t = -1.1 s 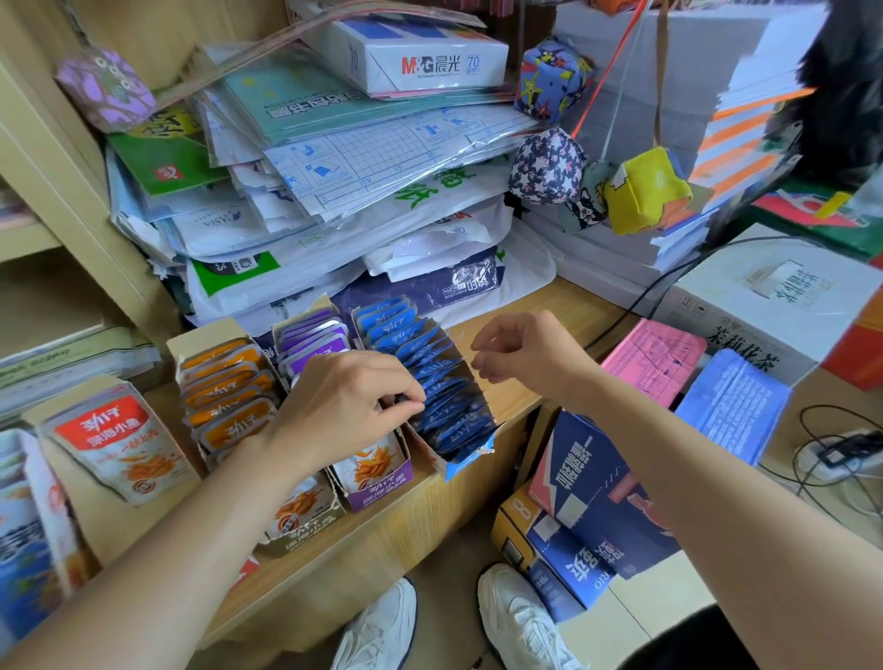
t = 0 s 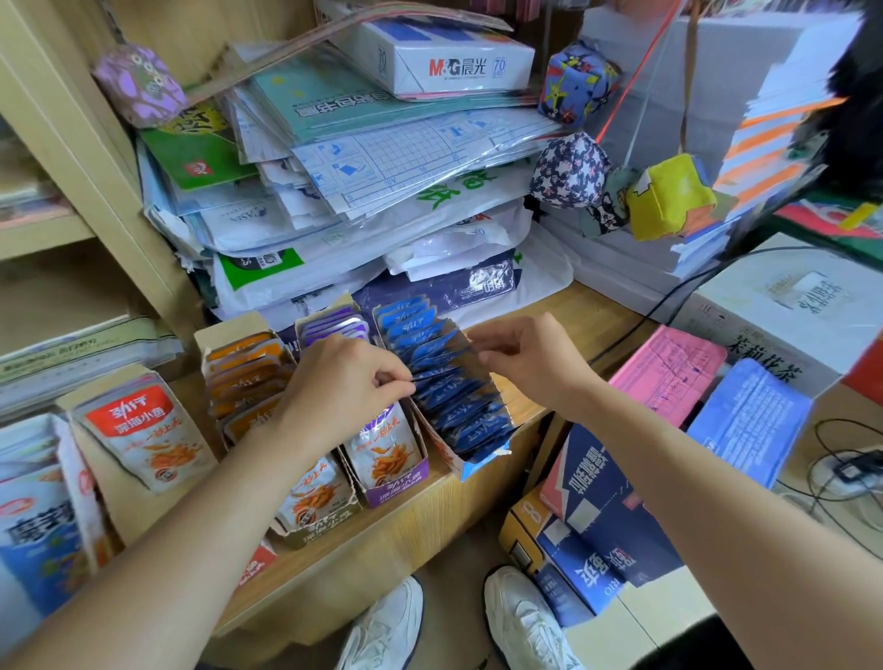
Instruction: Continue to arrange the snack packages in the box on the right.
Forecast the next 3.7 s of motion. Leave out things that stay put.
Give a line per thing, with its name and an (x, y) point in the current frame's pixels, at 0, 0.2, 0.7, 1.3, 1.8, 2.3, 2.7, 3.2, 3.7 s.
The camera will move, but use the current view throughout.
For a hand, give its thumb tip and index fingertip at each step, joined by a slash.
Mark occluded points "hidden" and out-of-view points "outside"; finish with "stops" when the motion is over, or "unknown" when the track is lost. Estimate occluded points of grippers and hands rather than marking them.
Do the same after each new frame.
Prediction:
left hand: (416, 385)/(413, 378) (423, 384)/(421, 380) (429, 381)/(423, 384) (425, 386)/(424, 382) (415, 409)/(414, 398) (511, 519)/(441, 440) (512, 506)/(444, 423) (449, 441)/(420, 389) (428, 428)/(397, 354)
right hand: (487, 355)/(466, 336) (480, 353)/(464, 340) (488, 362)/(472, 338) (452, 460)/(463, 358) (450, 449)/(463, 353) (528, 382)/(493, 377) (529, 376)/(500, 362) (472, 418)/(472, 341) (469, 370)/(454, 321)

